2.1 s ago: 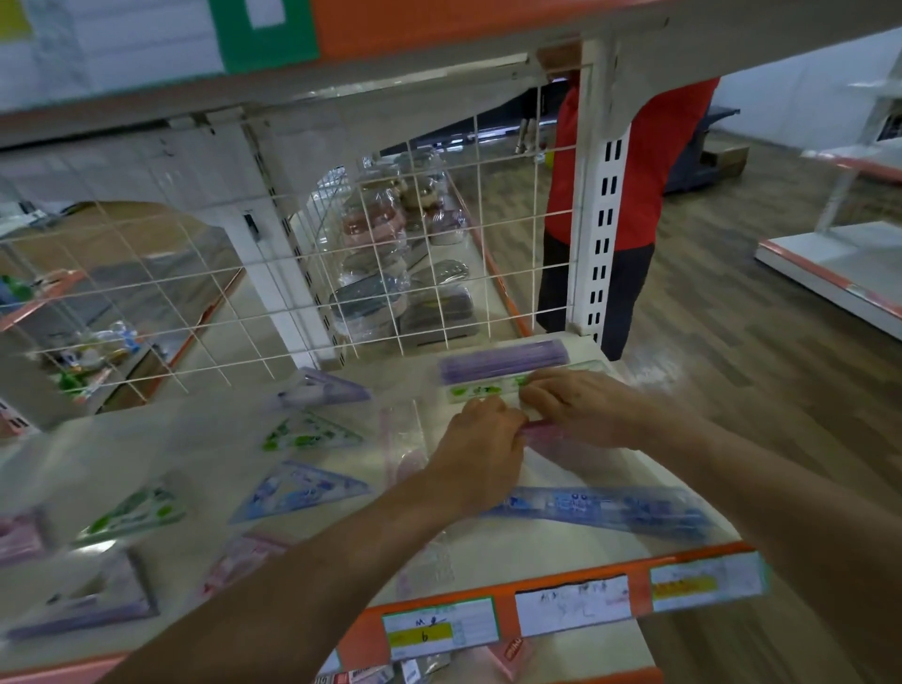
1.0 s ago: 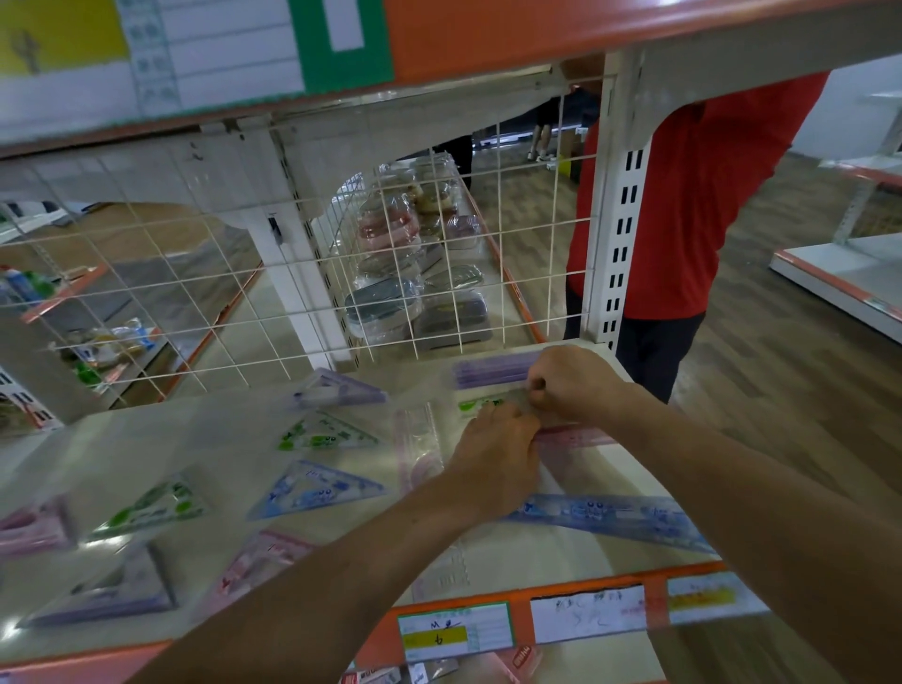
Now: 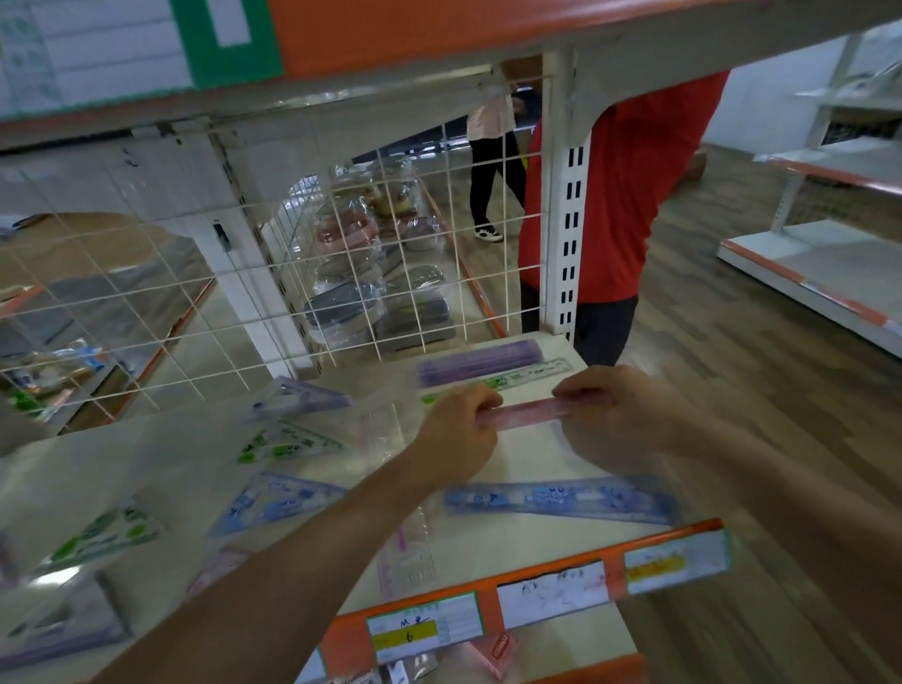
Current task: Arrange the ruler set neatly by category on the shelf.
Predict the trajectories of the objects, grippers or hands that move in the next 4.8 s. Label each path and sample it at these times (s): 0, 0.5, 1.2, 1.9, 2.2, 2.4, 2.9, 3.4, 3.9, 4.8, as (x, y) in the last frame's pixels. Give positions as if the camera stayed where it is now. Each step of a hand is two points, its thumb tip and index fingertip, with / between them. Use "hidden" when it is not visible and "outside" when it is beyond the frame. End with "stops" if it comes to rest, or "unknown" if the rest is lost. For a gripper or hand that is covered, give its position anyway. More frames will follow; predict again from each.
pink patterned ruler stack: (533, 412) (531, 390) (525, 405) (515, 407) (517, 409) (519, 400) (512, 397) (513, 408) (511, 408) (495, 406)
left hand: (491, 420)/(502, 400) (489, 388)/(499, 393) (492, 409)/(494, 407) (440, 424)/(439, 441) (445, 419)/(446, 417) (445, 402)/(448, 401) (443, 400)/(443, 391) (447, 408)/(443, 406) (447, 428)/(441, 404) (439, 415)/(433, 396)
right hand: (569, 404)/(553, 385) (564, 386)/(552, 377) (574, 385)/(559, 378) (578, 385)/(569, 384) (587, 383)/(575, 383) (595, 379)/(574, 382) (580, 368)/(563, 371) (582, 372)/(577, 389) (582, 394)/(581, 395) (566, 393)/(566, 393)

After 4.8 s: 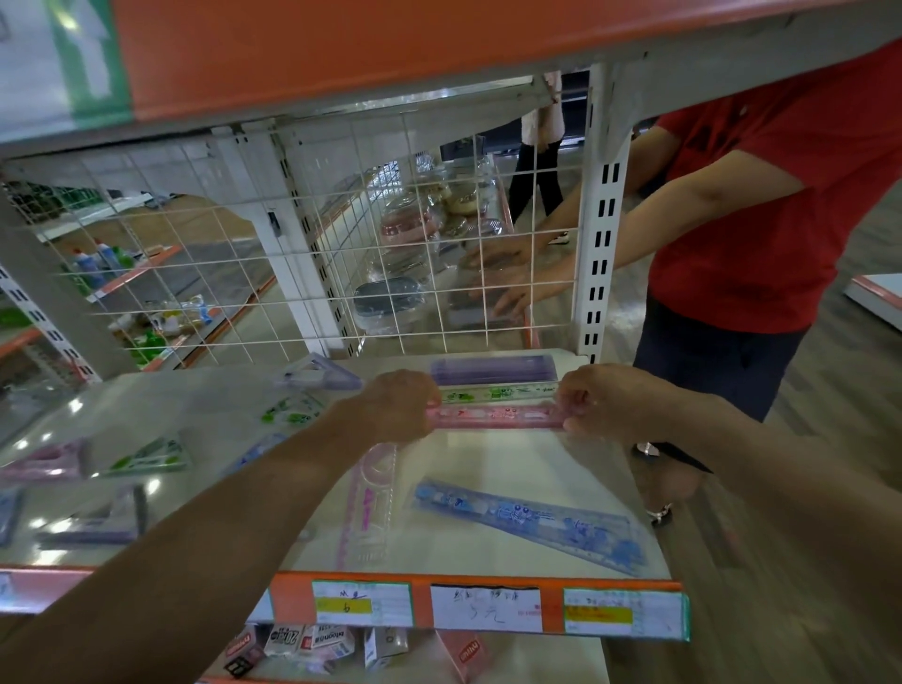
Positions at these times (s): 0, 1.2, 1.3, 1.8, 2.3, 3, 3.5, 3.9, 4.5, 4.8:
blue patterned ruler stack: (530, 520) (530, 520) (530, 520) (530, 512) (559, 465) (524, 450) (527, 448) (524, 446) (512, 450) (521, 448)
left hand: (439, 415)/(439, 396) (431, 385)/(420, 407) (437, 384)/(437, 393) (494, 515)/(502, 464) (503, 463)/(502, 457) (462, 437)/(473, 434) (467, 436)/(473, 433) (470, 434)/(473, 433) (435, 435)/(442, 424) (463, 404)/(470, 378)
right hand: (567, 417)/(565, 417) (572, 385)/(595, 412) (568, 383)/(567, 400) (538, 511)/(539, 477) (614, 456)/(617, 452) (571, 441)/(555, 438) (571, 448)/(557, 447) (582, 429)/(556, 411) (574, 437)/(558, 431) (571, 412)/(553, 402)

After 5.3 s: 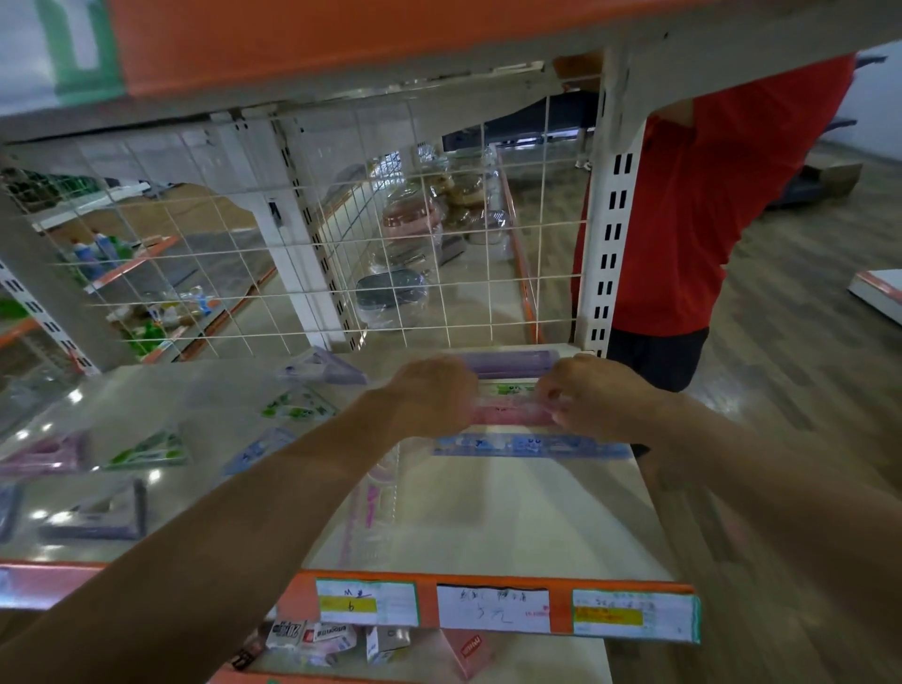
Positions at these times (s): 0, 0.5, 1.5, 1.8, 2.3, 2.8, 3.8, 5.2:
clear protractor ruler with pink markings: (374, 499) (374, 499) (374, 499) (374, 499) (374, 499) (391, 476) (528, 534) (528, 534)
left hand: (473, 411)/(470, 396) (463, 409)/(464, 388) (458, 437)/(463, 429) (454, 439)/(460, 423) (361, 397)/(390, 385) (359, 425)/(395, 410) (452, 455)/(447, 446) (435, 398)/(434, 408)
right hand: (557, 402)/(543, 418) (559, 415)/(547, 409) (611, 443)/(592, 435) (602, 428)/(597, 426) (423, 496)/(413, 491) (382, 528)/(412, 546) (597, 456)/(582, 452) (545, 381)/(565, 406)

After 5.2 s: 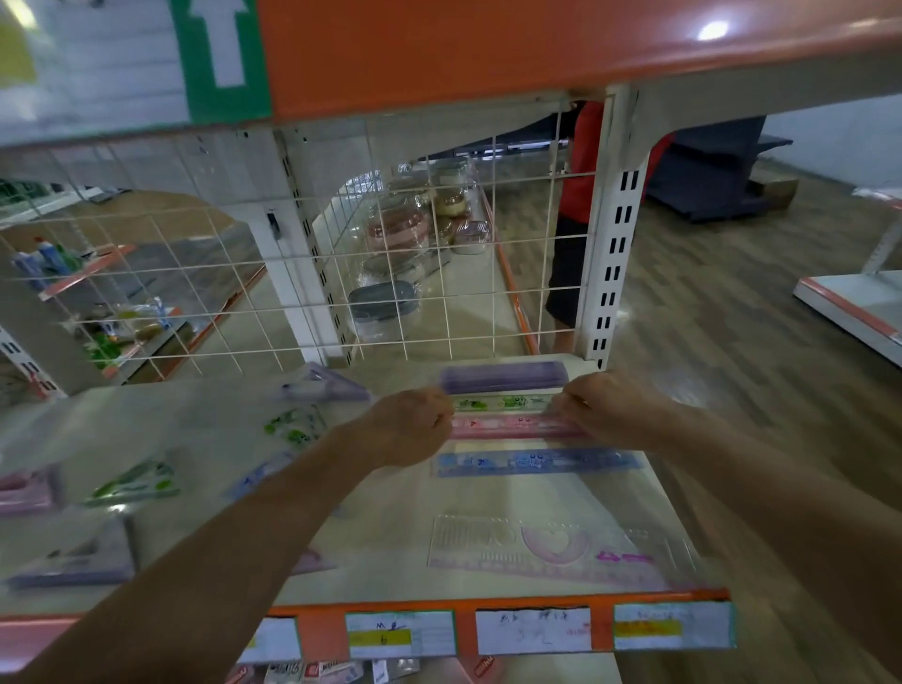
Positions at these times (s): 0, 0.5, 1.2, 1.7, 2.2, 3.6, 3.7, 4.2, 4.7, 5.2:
clear protractor ruler with pink markings: (555, 550) (555, 550) (555, 550) (555, 550) (555, 550) (555, 550) (555, 550) (541, 544) (541, 531) (530, 515)
left hand: (446, 413)/(443, 423) (455, 425)/(456, 412) (464, 428)/(459, 406) (436, 434)/(444, 406) (436, 434)/(440, 406) (459, 439)/(466, 419) (465, 464)/(473, 445) (510, 569)/(515, 497) (504, 557)/(499, 504) (485, 515)/(485, 479)
right hand: (558, 393)/(576, 417) (558, 415)/(554, 417) (561, 421)/(559, 416) (561, 423)/(551, 417) (585, 422)/(556, 404) (582, 430)/(561, 418) (581, 459)/(564, 446) (588, 525)/(583, 499) (594, 502)/(583, 500) (583, 488)/(565, 487)

